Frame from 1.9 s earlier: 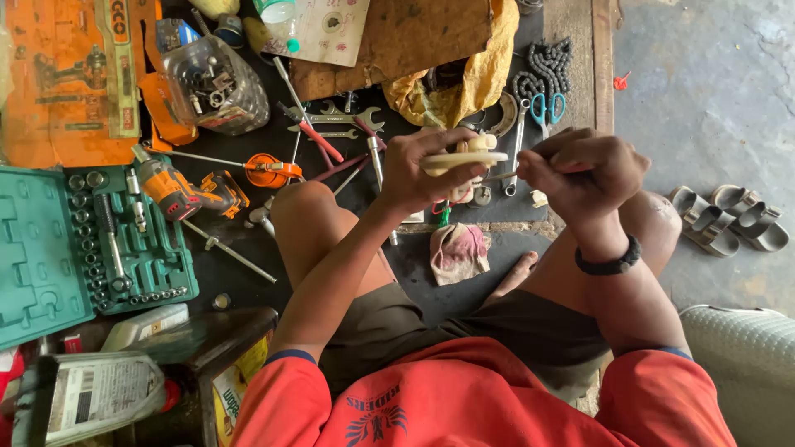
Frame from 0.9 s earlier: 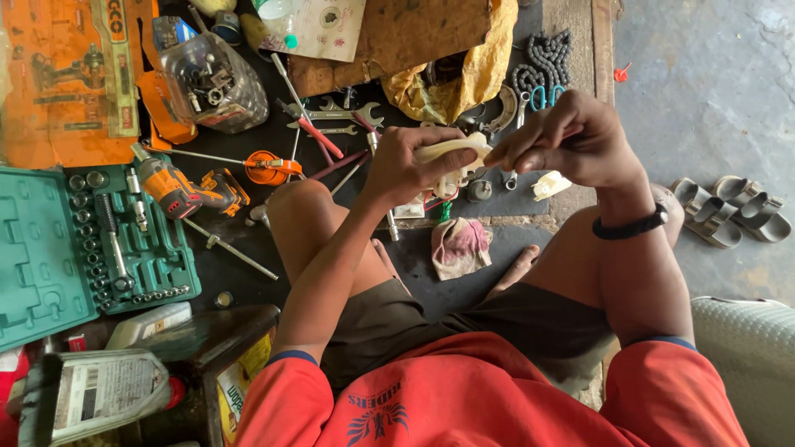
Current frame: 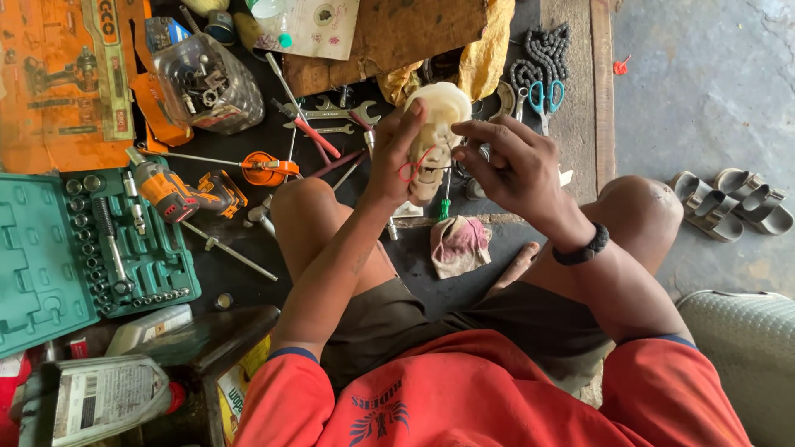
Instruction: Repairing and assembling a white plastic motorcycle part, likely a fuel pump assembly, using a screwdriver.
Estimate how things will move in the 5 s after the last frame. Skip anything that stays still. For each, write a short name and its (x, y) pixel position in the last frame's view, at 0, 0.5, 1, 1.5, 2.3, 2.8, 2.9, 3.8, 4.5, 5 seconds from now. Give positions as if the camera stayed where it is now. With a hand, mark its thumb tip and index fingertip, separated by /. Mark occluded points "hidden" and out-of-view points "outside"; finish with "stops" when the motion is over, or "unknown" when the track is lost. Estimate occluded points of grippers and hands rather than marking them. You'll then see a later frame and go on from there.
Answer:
white plastic fuel pump assembly: (434, 134) (440, 139) (446, 144) (446, 145) (446, 145) (448, 148) (447, 147) (449, 152) (448, 153) (447, 159)
left hand: (416, 104)/(445, 112) (420, 103)/(452, 113) (441, 136)/(459, 111) (440, 143)/(461, 113) (443, 132)/(457, 124) (446, 143)/(464, 122) (443, 141)/(460, 127) (444, 153)/(446, 107) (442, 147)/(448, 107) (434, 142)/(446, 102)
right hand: (456, 153)/(460, 127) (464, 139)/(463, 123) (475, 133)/(474, 121) (471, 138)/(472, 126) (467, 144)/(472, 128) (468, 152)/(476, 141) (466, 151)/(472, 136) (466, 153)/(465, 94) (462, 149)/(467, 98) (472, 140)/(458, 98)

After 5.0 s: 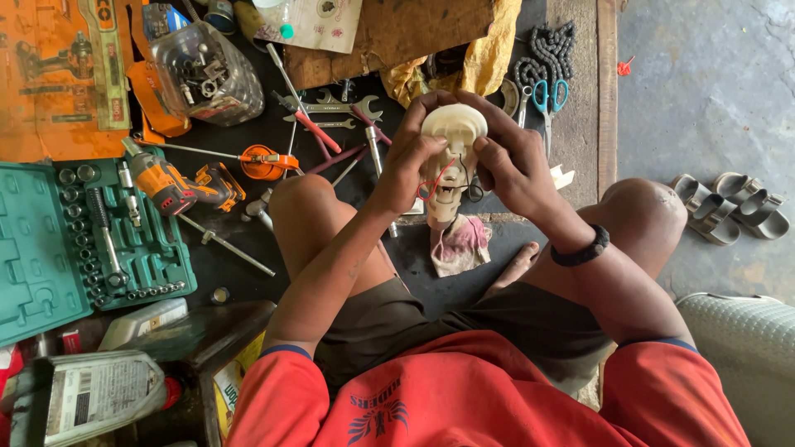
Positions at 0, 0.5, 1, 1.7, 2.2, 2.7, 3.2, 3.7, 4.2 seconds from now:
white plastic fuel pump assembly: (451, 156) (443, 146) (444, 149) (445, 151) (452, 167) (433, 134) (432, 130) (437, 98) (419, 113)
left hand: (438, 139)/(451, 99) (429, 121)/(443, 103) (435, 123)/(451, 110) (439, 127)/(454, 113) (451, 136)/(464, 143) (406, 98)/(421, 100) (388, 92)/(421, 89) (436, 122)/(423, 77) (419, 122)/(410, 90)
right hand: (478, 138)/(464, 95) (466, 148)/(479, 145) (473, 150)/(474, 144) (461, 150)/(464, 133) (483, 142)/(482, 143) (467, 175)/(469, 113) (460, 170)/(466, 123) (484, 123)/(475, 105) (455, 153)/(461, 114)

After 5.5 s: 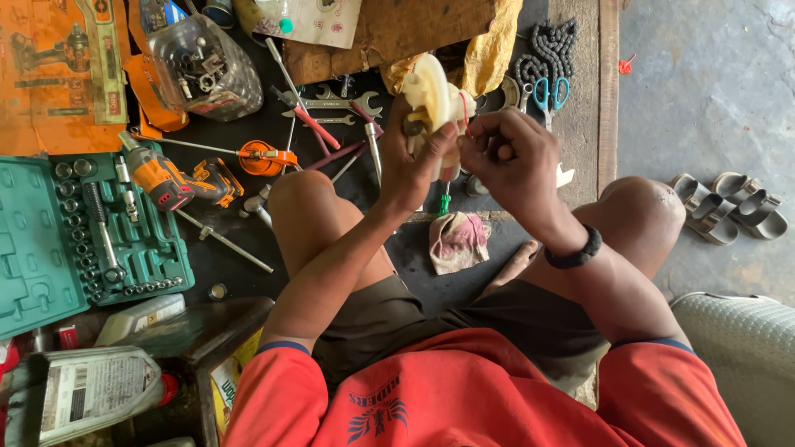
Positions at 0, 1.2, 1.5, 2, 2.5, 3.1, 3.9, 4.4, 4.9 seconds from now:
white plastic fuel pump assembly: (437, 106) (441, 110) (444, 112) (454, 118) (434, 103) (420, 121) (439, 129) (434, 136) (442, 143)
left hand: (449, 128)/(436, 90) (467, 133)/(436, 77) (469, 135)/(432, 75) (482, 147)/(432, 81) (456, 124)/(434, 86) (374, 89)/(445, 79) (401, 96)/(454, 87) (393, 94)/(459, 104) (406, 103)/(457, 106)
right hand: (465, 139)/(477, 131) (472, 140)/(492, 134) (475, 142)/(501, 140) (475, 139)/(511, 151) (479, 134)/(492, 118) (483, 120)/(490, 109) (493, 122)/(499, 125) (485, 140)/(487, 143) (469, 172)/(474, 162)

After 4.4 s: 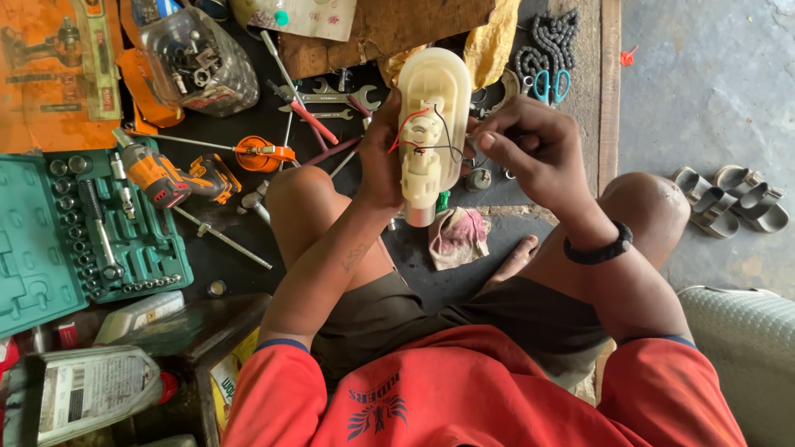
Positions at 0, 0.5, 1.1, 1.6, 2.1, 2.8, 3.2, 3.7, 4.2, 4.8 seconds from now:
white plastic fuel pump assembly: (431, 133) (439, 140) (448, 142) (447, 144) (449, 146) (445, 147) (440, 152) (460, 153) (477, 142) (482, 142)
left hand: (388, 90)/(456, 99) (402, 99)/(453, 102) (419, 97)/(462, 108) (416, 97)/(460, 114) (418, 96)/(460, 120) (417, 98)/(456, 118) (424, 100)/(457, 118) (413, 93)/(478, 131) (450, 128)/(479, 126) (472, 195)/(473, 103)
right hand: (482, 136)/(484, 140) (466, 169)/(471, 159) (459, 162)/(468, 157) (458, 168)/(465, 157) (459, 170)/(465, 161) (458, 171)/(459, 167) (450, 187)/(462, 172) (488, 126)/(488, 123) (500, 122)/(503, 119) (492, 139)/(500, 137)

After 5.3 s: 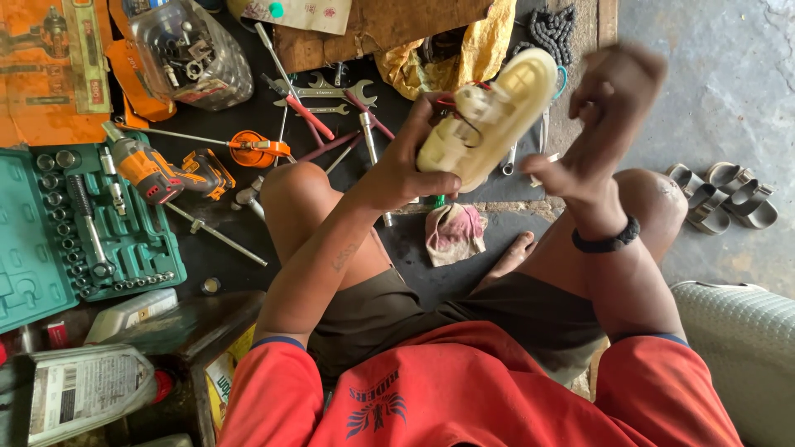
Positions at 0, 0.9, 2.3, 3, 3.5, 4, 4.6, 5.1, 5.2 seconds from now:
white plastic fuel pump assembly: (488, 122) (541, 119) (557, 160) (548, 152) (523, 162) (527, 154) (527, 116) (532, 124) (529, 127)
left hand: (458, 187)/(459, 101) (500, 172)/(495, 146) (489, 208)/(491, 168) (472, 172)/(484, 157) (448, 151)/(445, 140) (453, 155)/(426, 138) (488, 176)/(452, 137) (460, 147)/(441, 134) (451, 141)/(436, 133)
right hand: (526, 159)/(600, 62) (577, 98)/(582, 65) (636, 144)/(596, 90) (624, 148)/(590, 95) (557, 202)/(563, 132) (584, 173)/(580, 114) (612, 81)/(567, 64) (612, 115)/(581, 67) (606, 124)/(582, 66)

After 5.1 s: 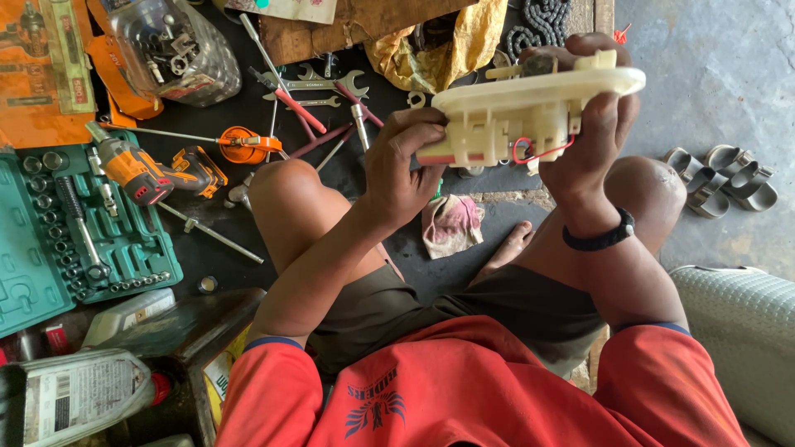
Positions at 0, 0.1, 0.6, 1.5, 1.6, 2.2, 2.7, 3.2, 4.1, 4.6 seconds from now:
white plastic fuel pump assembly: (528, 114) (525, 118) (522, 133) (476, 133) (474, 131) (434, 84) (467, 85) (481, 78) (484, 82) (487, 106)
red-handled screwdriver: hidden hidden hidden (487, 210) (487, 208) (486, 159) (511, 156) (527, 143) (528, 147) (516, 160)
left hand: (455, 140)/(435, 127) (445, 134)/(429, 126) (436, 136)/(422, 138) (456, 163)/(463, 150) (457, 164)/(454, 151) (401, 88)/(372, 42) (413, 91)/(411, 81) (426, 99)/(441, 99) (417, 104)/(449, 108) (421, 136)/(447, 107)
right hand: (611, 104)/(578, 54) (605, 113)/(579, 53) (597, 150)/(581, 65) (492, 82)/(453, 104) (488, 84)/(450, 109) (496, 72)/(447, 96) (541, 63)/(498, 64) (558, 56)/(512, 67) (535, 69)/(519, 63) (523, 116)/(527, 99)

